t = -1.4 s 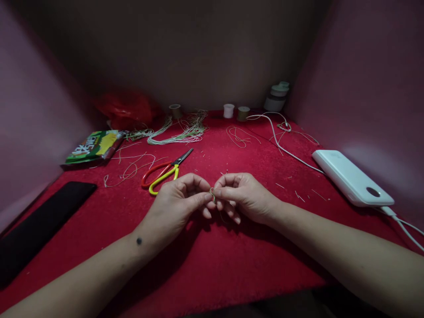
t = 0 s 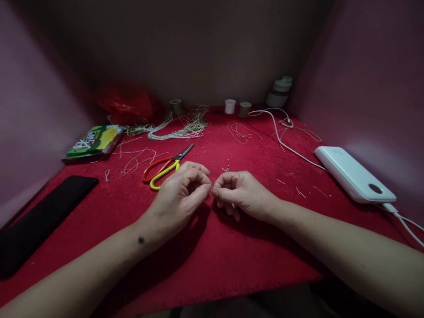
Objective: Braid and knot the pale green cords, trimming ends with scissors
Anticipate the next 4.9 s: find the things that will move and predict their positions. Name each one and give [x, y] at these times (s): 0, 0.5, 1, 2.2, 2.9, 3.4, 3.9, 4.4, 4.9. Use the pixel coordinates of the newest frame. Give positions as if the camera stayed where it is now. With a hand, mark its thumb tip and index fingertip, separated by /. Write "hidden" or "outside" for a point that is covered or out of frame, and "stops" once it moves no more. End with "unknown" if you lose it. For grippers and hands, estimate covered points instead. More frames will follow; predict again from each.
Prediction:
short knotted pale green cord: [213, 189] [217, 188] [223, 187] [224, 189] [216, 191] [213, 193] [214, 193] [212, 189] [221, 191]
left hand: [208, 184]/[209, 194] [216, 185]/[217, 193] [221, 187]/[222, 192] [223, 190]/[222, 192] [222, 189]/[210, 197] [216, 184]/[207, 194] [217, 189]/[207, 186] [213, 186]/[205, 182] [216, 189]/[218, 191]
right hand: [214, 194]/[217, 197] [219, 202]/[219, 201] [222, 202]/[220, 202] [219, 204]/[219, 204] [215, 195]/[218, 197] [216, 195]/[218, 199] [216, 193]/[218, 195] [213, 189]/[217, 196] [219, 201]/[217, 202]

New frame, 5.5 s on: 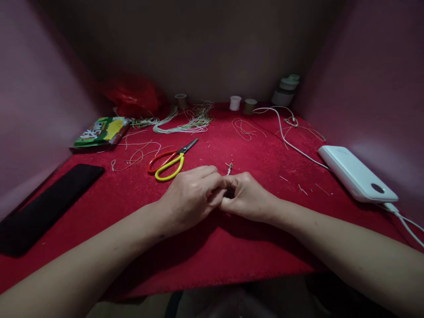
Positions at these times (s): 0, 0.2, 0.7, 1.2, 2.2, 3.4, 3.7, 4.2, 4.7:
short knotted pale green cord: [226, 185] [228, 186] [228, 187] [226, 188] [220, 184] [215, 184] stops
left hand: [222, 187]/[222, 194] [222, 189]/[224, 195] [220, 191]/[221, 196] [220, 198]/[219, 202] [220, 182]/[214, 185] [216, 186]/[211, 187] [219, 186]/[212, 188] [220, 185]/[216, 184] [217, 178]/[216, 182]
right hand: [223, 200]/[218, 203] [224, 200]/[221, 203] [226, 203]/[222, 204] [226, 210]/[222, 212] [219, 186]/[221, 186] [214, 185]/[218, 187] [218, 183]/[219, 184] [218, 178]/[222, 181] [217, 184]/[219, 188]

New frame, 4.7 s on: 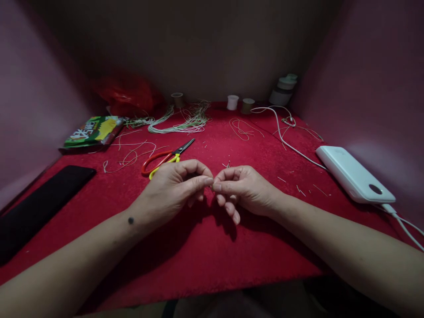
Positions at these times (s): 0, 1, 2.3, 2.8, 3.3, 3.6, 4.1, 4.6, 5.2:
left hand: [213, 180]/[212, 184] [220, 180]/[211, 185] [216, 183]/[210, 178] [212, 176]/[209, 182] [204, 167]/[197, 174] [218, 187]/[213, 193] [220, 186]/[214, 186] [219, 183]/[215, 187] [218, 178]/[213, 184]
right hand: [213, 187]/[216, 191] [214, 188]/[219, 190] [210, 188]/[215, 191] [217, 195]/[219, 196] [216, 191]/[220, 193] [215, 191]/[218, 191] [215, 188]/[218, 190] [213, 190]/[218, 193] [217, 195]/[219, 196]

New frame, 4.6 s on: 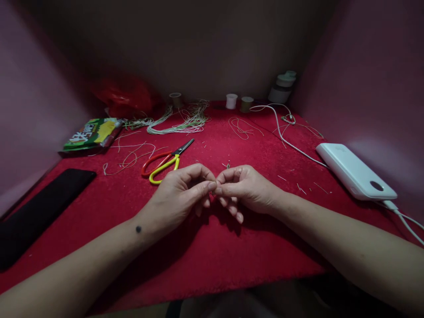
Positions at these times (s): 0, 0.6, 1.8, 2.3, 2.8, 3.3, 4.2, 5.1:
left hand: [218, 184]/[215, 188] [217, 178]/[213, 185] [210, 184]/[216, 186] [216, 187]/[221, 186] [214, 176]/[216, 181] [210, 190]/[217, 192] [213, 193]/[219, 195] [215, 195]/[222, 197]
right hand: [213, 191]/[218, 194] [217, 195]/[219, 196] [216, 186]/[218, 188] [218, 185]/[220, 186] [216, 183]/[219, 187] [217, 184]/[218, 185] [217, 180]/[218, 183] [217, 179]/[219, 184]

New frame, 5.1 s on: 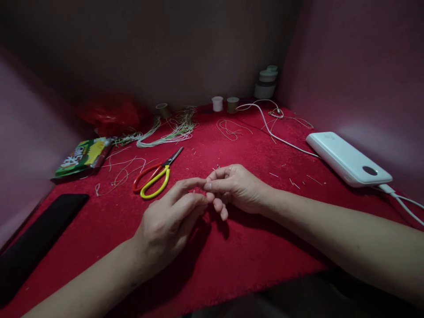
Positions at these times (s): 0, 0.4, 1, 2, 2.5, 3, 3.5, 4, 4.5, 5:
left hand: [203, 204]/[210, 205] [202, 206]/[210, 211] [204, 189]/[201, 188] [201, 186]/[199, 194] [200, 187]/[200, 194] [203, 188]/[204, 194] [203, 190]/[203, 195] [205, 188]/[205, 198] [206, 186]/[204, 197] [199, 194]/[200, 187]
right hand: [203, 187]/[208, 191] [203, 185]/[208, 191] [204, 183]/[207, 188] [200, 203]/[204, 199] [206, 190]/[208, 192] [204, 189]/[205, 188] [207, 189]/[207, 192] [205, 191]/[207, 194] [202, 190]/[206, 199] [205, 186]/[208, 189]

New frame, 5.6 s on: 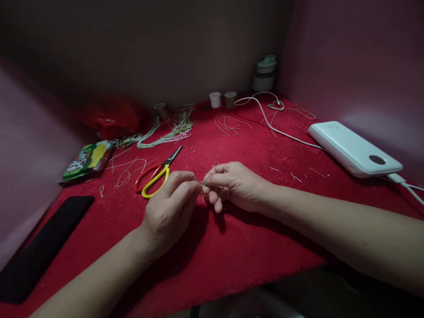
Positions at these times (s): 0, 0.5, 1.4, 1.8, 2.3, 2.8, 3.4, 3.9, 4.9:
left hand: [194, 189]/[202, 193] [195, 192]/[204, 194] [198, 192]/[205, 193] [203, 184]/[200, 182] [204, 183]/[200, 188] [205, 185]/[201, 191] [204, 185]/[200, 190] [207, 186]/[200, 190] [203, 182]/[200, 186]
right hand: [204, 184]/[207, 187] [203, 180]/[206, 185] [204, 183]/[205, 184] [202, 179]/[205, 184] [201, 184]/[203, 188] [199, 183]/[204, 192] [206, 187]/[202, 188] [201, 183]/[205, 190] [203, 174]/[209, 182]

